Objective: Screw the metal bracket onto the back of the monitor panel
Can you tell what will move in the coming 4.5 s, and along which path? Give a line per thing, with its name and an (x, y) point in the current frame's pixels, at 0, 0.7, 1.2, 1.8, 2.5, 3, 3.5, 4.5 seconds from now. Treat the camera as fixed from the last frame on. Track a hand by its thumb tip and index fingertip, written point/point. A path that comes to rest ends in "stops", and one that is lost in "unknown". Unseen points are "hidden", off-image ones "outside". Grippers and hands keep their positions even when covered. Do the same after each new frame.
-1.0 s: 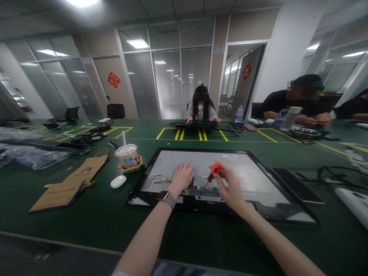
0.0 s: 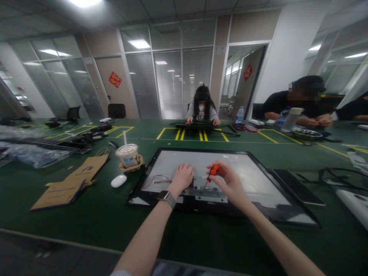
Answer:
right hand: (211, 175)/(212, 166) (212, 175)/(210, 167) (215, 174)/(210, 169) (214, 174)/(210, 165) (218, 172)/(212, 160) (218, 169)/(213, 161) (219, 168)/(213, 160) (216, 170)/(213, 165)

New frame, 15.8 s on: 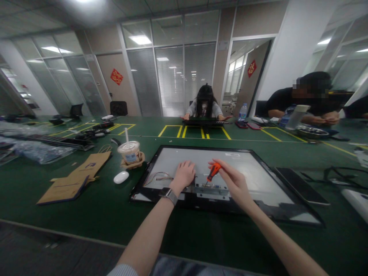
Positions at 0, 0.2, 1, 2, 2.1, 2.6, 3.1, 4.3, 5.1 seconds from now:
right hand: (219, 170)/(212, 161) (216, 172)/(211, 164) (220, 169)/(212, 166) (216, 172)/(213, 173) (216, 171)/(211, 173) (219, 169)/(215, 170) (219, 169)/(215, 171) (225, 164)/(219, 166) (218, 167)/(215, 168)

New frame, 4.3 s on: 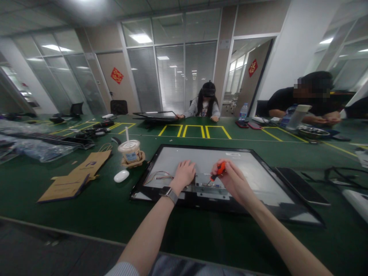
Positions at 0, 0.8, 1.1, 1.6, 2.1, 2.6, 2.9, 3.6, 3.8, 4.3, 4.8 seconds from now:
right hand: (225, 163)/(219, 165) (219, 167)/(215, 168) (223, 165)/(218, 162) (222, 166)/(218, 160) (221, 167)/(217, 165) (222, 167)/(218, 162) (217, 170)/(215, 162) (218, 171)/(215, 165) (220, 168)/(216, 160) (221, 168)/(218, 168) (226, 165)/(219, 164)

